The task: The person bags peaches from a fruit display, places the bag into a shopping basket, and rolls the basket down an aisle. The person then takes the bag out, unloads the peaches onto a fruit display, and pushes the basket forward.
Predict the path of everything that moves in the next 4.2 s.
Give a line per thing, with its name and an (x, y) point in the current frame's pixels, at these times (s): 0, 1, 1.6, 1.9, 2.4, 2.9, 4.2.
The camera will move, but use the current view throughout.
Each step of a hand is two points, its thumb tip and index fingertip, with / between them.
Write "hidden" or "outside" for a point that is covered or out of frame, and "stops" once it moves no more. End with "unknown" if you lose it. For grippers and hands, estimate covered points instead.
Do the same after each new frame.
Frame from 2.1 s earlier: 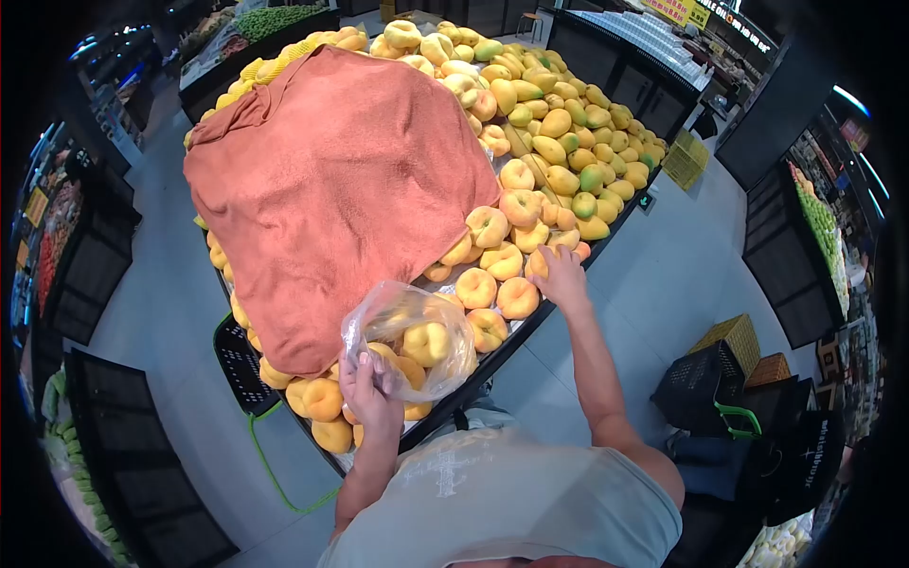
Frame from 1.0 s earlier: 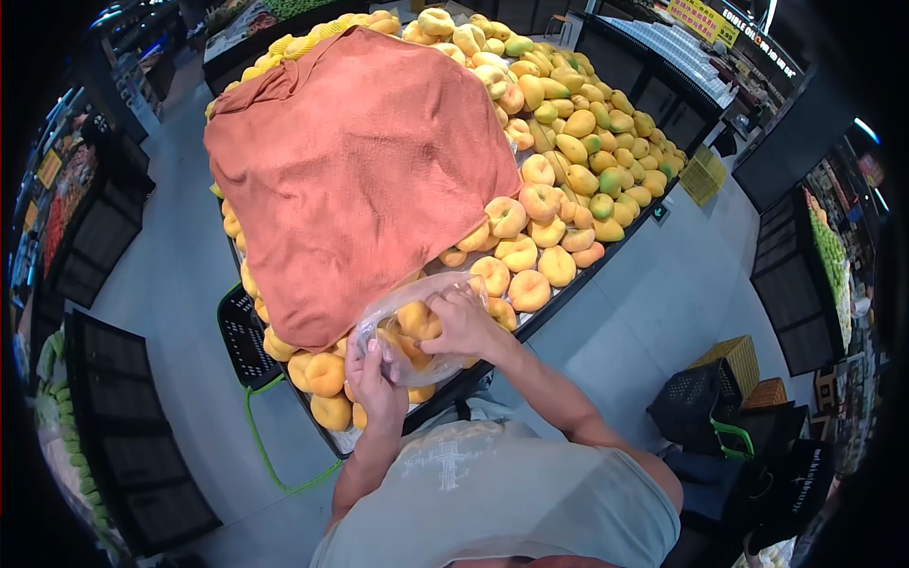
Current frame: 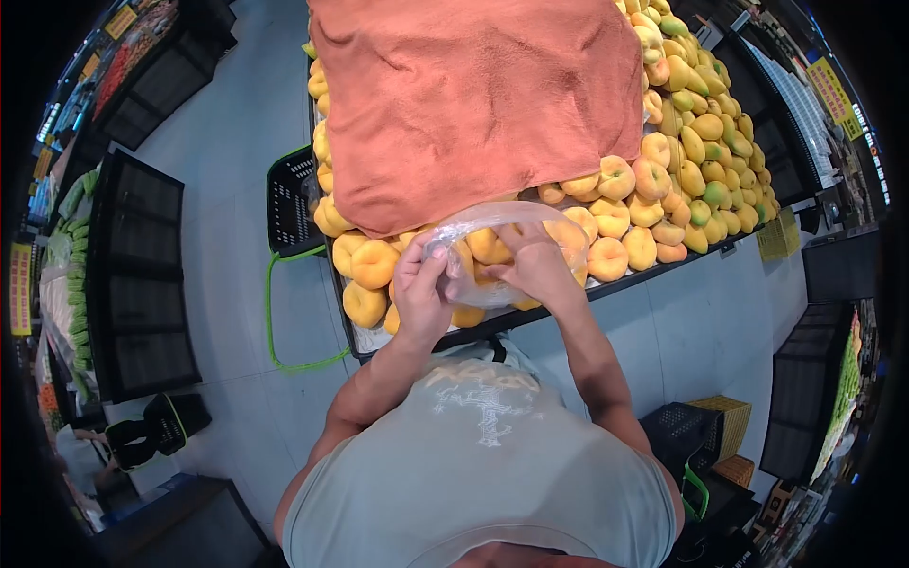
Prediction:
clear plastic bag of peaches: (500, 256) (486, 250) (487, 255) (490, 254) (500, 239) (492, 221) (499, 198)
yellow flat peach: (615, 177) (615, 177) (615, 177) (607, 175) (515, 247) (492, 207) hidden
left hand: (440, 250)/(446, 234) (430, 259)/(422, 217) (443, 293)/(412, 231) (450, 297)/(413, 233) (469, 274)/(460, 226) (465, 234)/(464, 203) (433, 149)/(452, 142)
right hand: (490, 267)/(497, 224) (590, 210)/(607, 184) (607, 185)/(593, 148) (608, 198)/(610, 156) (513, 280)/(508, 220) (478, 250)/(471, 211) (603, 111)/(591, 119)

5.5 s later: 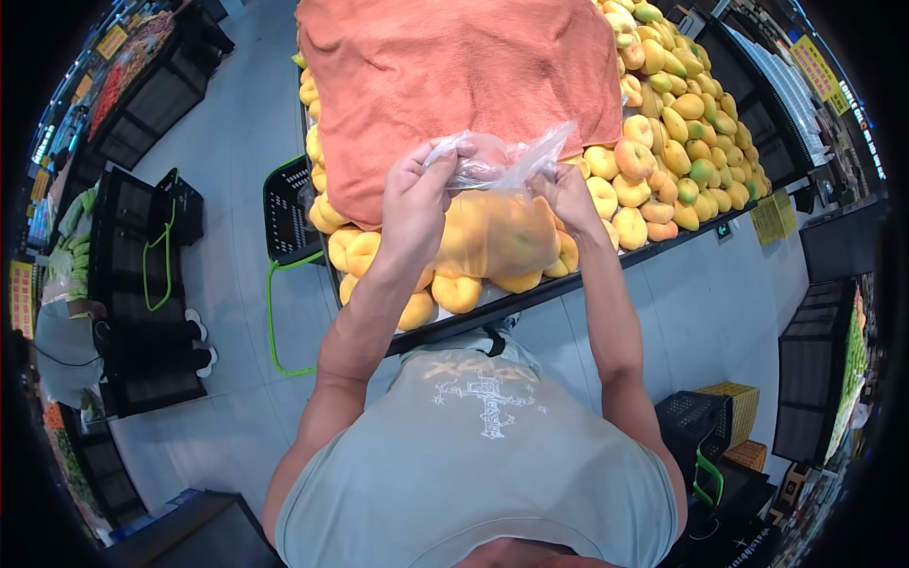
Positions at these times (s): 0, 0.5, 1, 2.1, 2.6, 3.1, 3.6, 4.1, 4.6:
clear plastic bag of peaches: (497, 216) (507, 215) (500, 226) (549, 235) (554, 221) (571, 214) (573, 208) (570, 232) (401, 401)
left hand: (448, 151)/(469, 149) (494, 165)/(505, 129) (507, 184)/(519, 149) (546, 217)/(552, 197) (581, 264)/(582, 224) (447, 362)/(439, 348) (489, 450)/(485, 444) (448, 441)/(448, 438) (404, 467)/(408, 466)
right hand: (526, 178)/(520, 170) (589, 195)/(555, 159) (505, 187)/(493, 174) (541, 225)/(538, 196) (585, 191)/(588, 172) (590, 180)/(588, 165) (617, 171)/(605, 162) (640, 186)/(612, 182) (391, 386)/(403, 386)

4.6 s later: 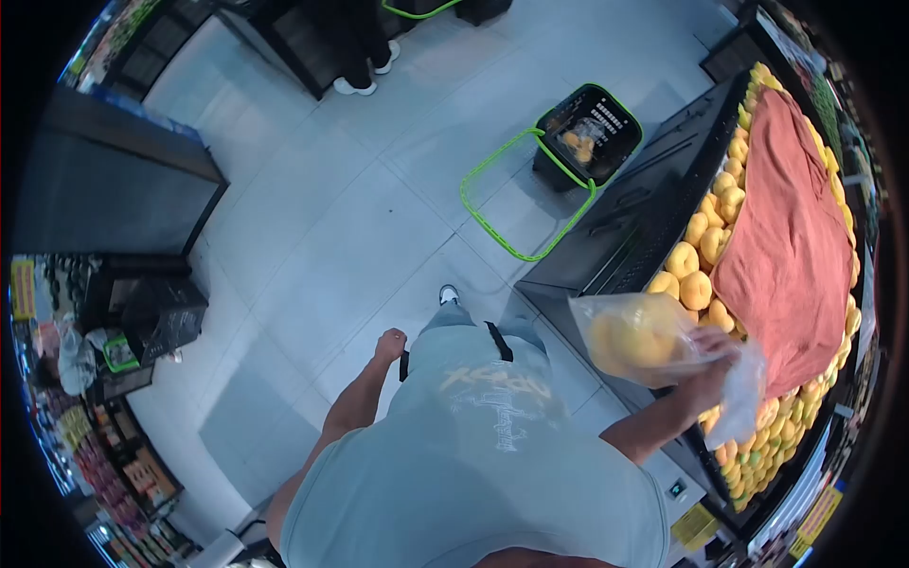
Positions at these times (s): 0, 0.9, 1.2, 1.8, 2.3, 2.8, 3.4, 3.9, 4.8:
clear plastic bag of peaches: (660, 348) (561, 254) (599, 225) (579, 175) (546, 170) (549, 172) (554, 169) (595, 117) (595, 117)
black rolling shopping basket with green handle: (588, 136) (588, 136) (594, 113) (593, 94) (604, 84) (603, 85) (600, 85) (606, 94) (593, 90)
left hand: (404, 336)/(403, 338) (460, 214)/(455, 223) (494, 177)/(494, 178) (506, 139)/(507, 141) (485, 125)/(489, 125) (478, 129)/(484, 130) (477, 130)/(483, 131) (481, 133)/(481, 140) (498, 114)/(492, 119)
right hand: (735, 353)/(711, 353) (603, 209)/(590, 214) (638, 164)/(628, 171) (595, 137)/(595, 138) (560, 151)/(559, 153) (563, 150)/(564, 151) (552, 159)/(555, 153) (549, 146)/(547, 154) (535, 151)/(550, 156)

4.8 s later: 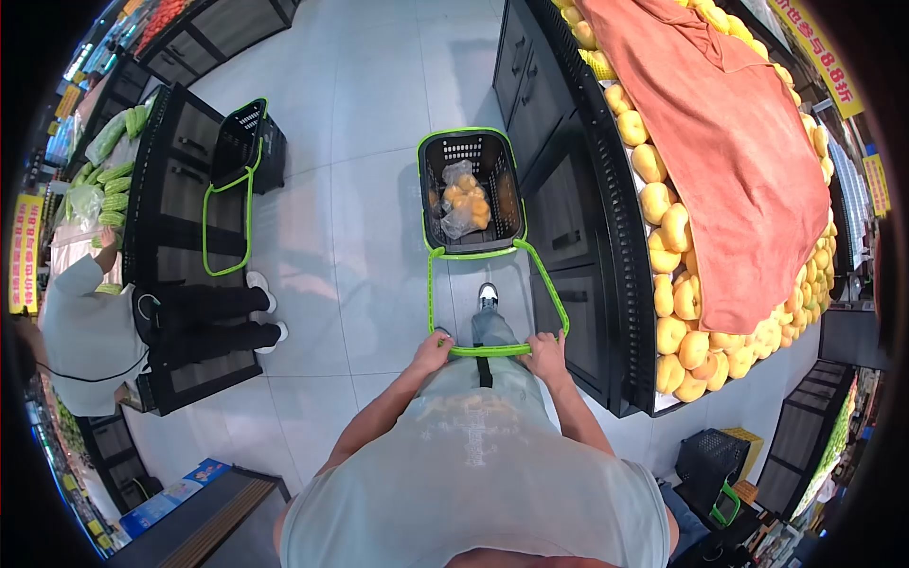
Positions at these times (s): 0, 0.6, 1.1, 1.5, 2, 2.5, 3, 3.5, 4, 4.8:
black rolling shopping basket with green handle: (472, 192) (512, 169) (523, 134) (514, 121) (481, 87) (465, 74) (490, 53) (503, 49) (498, 46) (440, 20)
left hand: (452, 339)/(449, 342) (505, 319)/(487, 323) (501, 283)/(482, 294) (496, 269)/(478, 279) (479, 218)/(465, 233) (479, 199)/(466, 215) (486, 180)/(473, 197) (472, 173)/(459, 188) (467, 169)/(456, 182) (440, 120)/(431, 135)
right hand: (516, 354)/(527, 342) (538, 313)/(545, 311) (529, 295)/(534, 289) (533, 280)/(535, 279) (524, 236)/(528, 235) (525, 220)/(527, 219) (530, 199)/(533, 199) (520, 189)/(522, 183) (512, 186)/(516, 184) (483, 137)/(492, 141)

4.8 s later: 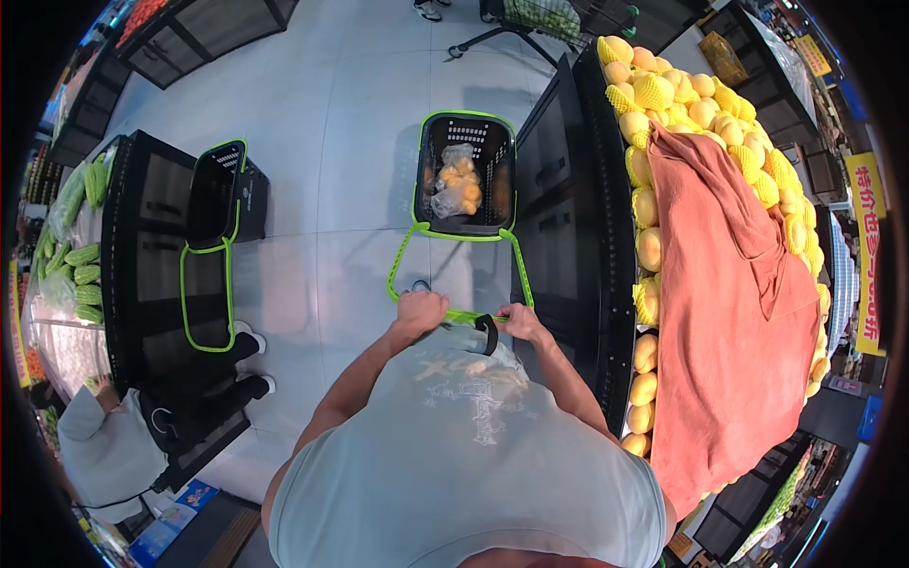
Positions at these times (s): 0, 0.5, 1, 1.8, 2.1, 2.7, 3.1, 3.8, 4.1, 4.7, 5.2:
black rolling shopping basket with green handle: (466, 175) (454, 199) (458, 132) (475, 106) (487, 91) (490, 71) (469, 43) (481, 22) (491, 29) (520, 13) (521, 6)
left hand: (445, 298)/(433, 309) (440, 315)/(430, 322) (414, 230)/(406, 234) (405, 191)/(399, 193) (398, 174)/(393, 176) (381, 129)/(370, 131) (362, 82)/(352, 83) (386, 49)/(378, 51) (393, 46)/(385, 49) (423, 1)/outside (434, 2)/outside
right hand: (491, 324)/(499, 318) (481, 334)/(491, 333) (455, 259)/(468, 272) (427, 218)/(428, 219) (428, 202)/(424, 202) (417, 152)/(407, 159) (373, 108)/(367, 118) (380, 64)/(380, 80) (387, 45)/(384, 60) (423, 13)/(415, 27) (427, 2)/(419, 15)

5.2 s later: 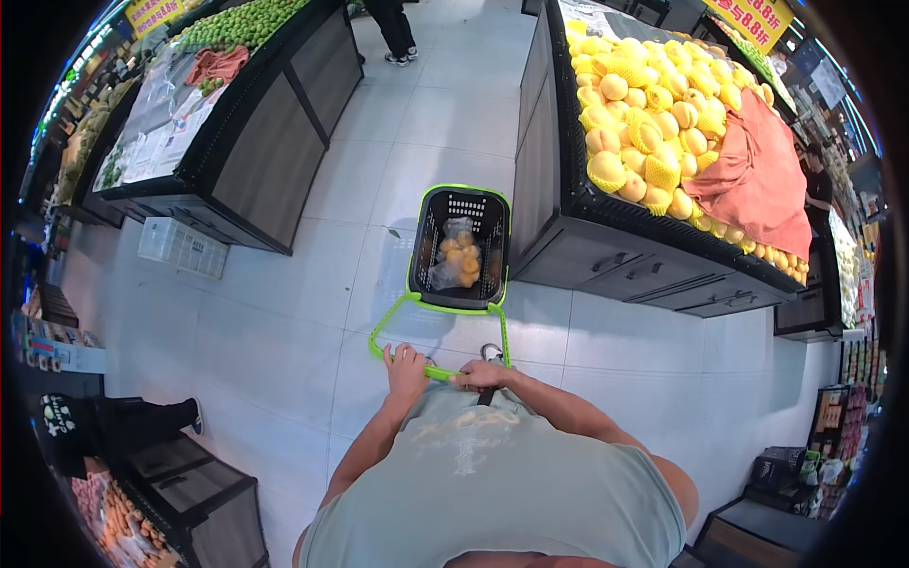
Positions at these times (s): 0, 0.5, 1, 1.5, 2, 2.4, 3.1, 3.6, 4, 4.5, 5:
black rolling shopping basket with green handle: (460, 248) (449, 233) (464, 208) (482, 178) (494, 161) (487, 141) (482, 119) (481, 110) (491, 88) (505, 72) (505, 64)
left hand: (427, 364)/(421, 362) (391, 354)/(391, 352) (402, 329)/(401, 328) (429, 305)/(423, 303) (443, 282)/(437, 285) (443, 259)/(436, 259) (443, 232)/(437, 229) (453, 217)/(444, 218) (463, 182)/(453, 183) (482, 146)/(469, 146) (483, 134)/(470, 134)
right hand: (450, 380)/(466, 390) (418, 369)/(433, 370) (431, 340)/(447, 340) (458, 311)/(472, 310) (474, 289)/(487, 291) (470, 262)/(486, 266) (466, 233)/(482, 236) (474, 224)/(493, 223) (484, 192)/(499, 188) (501, 152)/(512, 152) (501, 139)/(512, 138)

